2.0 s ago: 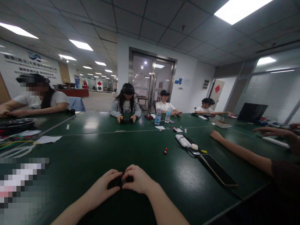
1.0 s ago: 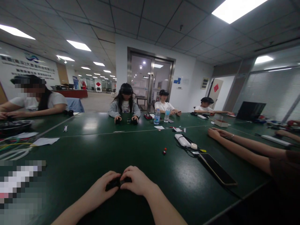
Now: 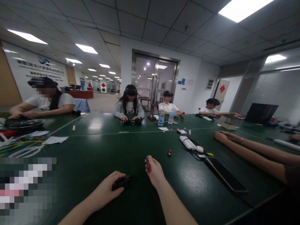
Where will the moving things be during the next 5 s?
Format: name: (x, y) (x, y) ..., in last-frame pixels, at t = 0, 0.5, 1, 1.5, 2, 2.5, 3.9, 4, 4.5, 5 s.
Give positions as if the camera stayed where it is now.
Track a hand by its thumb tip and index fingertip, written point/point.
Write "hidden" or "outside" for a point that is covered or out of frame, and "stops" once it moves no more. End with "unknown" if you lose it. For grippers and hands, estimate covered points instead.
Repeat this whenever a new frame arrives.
small USB receiver: (148, 158) (148, 157) (148, 159) (146, 158) (147, 160) (127, 179) (144, 157) (144, 156) (138, 163) (127, 180)
right hand: (150, 156)/(147, 158) (148, 158)/(149, 155) (149, 157)/(147, 157) (147, 158)/(147, 156) (145, 159)/(147, 156) (131, 180)/(126, 180) (147, 157)/(146, 153) (147, 158)/(145, 153) (139, 164)/(139, 160) (129, 184)/(125, 178)

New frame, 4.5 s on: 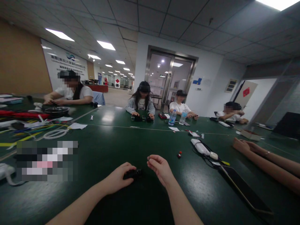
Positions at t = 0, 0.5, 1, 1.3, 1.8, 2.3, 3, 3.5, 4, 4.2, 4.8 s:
black wireless mouse: (133, 174) (132, 174) (132, 173) (132, 174) (131, 174) (130, 174) (122, 160) (79, 153) stops
small USB receiver: (149, 159) (138, 172) hidden hidden hidden hidden hidden hidden hidden hidden hidden
left hand: (133, 180)/(138, 171) (133, 180)/(138, 174) (133, 180)/(138, 173) (133, 180)/(138, 173) (133, 180)/(138, 171) (133, 180)/(138, 170) (118, 163)/(123, 158) (83, 151)/(81, 148) unknown
right hand: (150, 160)/(149, 155) (139, 177)/(136, 171) (139, 177)/(135, 172) (139, 178)/(135, 174) (138, 176)/(135, 174) (138, 176)/(134, 174) (148, 165)/(145, 161) stops

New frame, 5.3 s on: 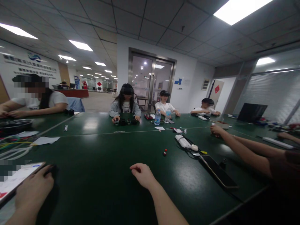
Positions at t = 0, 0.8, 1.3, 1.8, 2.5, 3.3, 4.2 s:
black wireless mouse: (76, 175) (121, 182) (119, 183) (119, 184) (120, 183) (119, 184) (117, 184)
small USB receiver: hidden hidden (126, 176) (145, 156) (144, 156) (146, 156) (125, 182)
right hand: (134, 172)/(130, 168) (122, 194)/(121, 180) (127, 176)/(127, 170) (147, 154)/(146, 153) (146, 155)/(147, 153) (148, 153)/(146, 154) (126, 187)/(123, 181)

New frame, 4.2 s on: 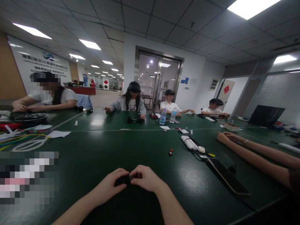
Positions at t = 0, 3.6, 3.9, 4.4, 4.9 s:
black wireless mouse: (123, 180) hidden (105, 159) (120, 180) (119, 180)
right hand: (132, 184)/(129, 177) (139, 170)/(137, 166) (140, 167)/(138, 164) (132, 176)/(128, 172) (128, 185)/(124, 180)

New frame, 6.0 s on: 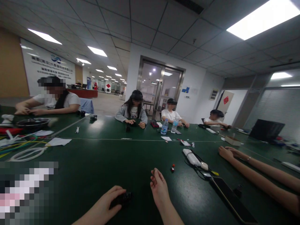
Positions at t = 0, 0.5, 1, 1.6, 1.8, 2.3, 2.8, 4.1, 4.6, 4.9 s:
right hand: (156, 171)/(155, 170) (158, 170)/(156, 170) (158, 169)/(156, 171) (156, 171)/(156, 170) (155, 172)/(156, 169) (154, 172)/(154, 171) (127, 201)/(125, 195) (127, 204)/(125, 199) (127, 205)/(125, 198) (125, 206)/(124, 198)

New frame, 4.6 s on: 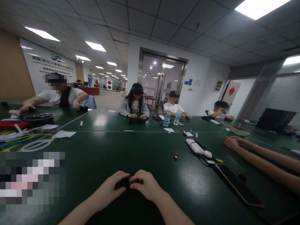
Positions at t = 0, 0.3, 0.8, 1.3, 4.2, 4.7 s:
right hand: (131, 188)/(129, 183) (129, 189)/(128, 182) (134, 184)/(129, 181) (134, 186)/(130, 181) (142, 176)/(141, 170) (143, 176)/(141, 170)

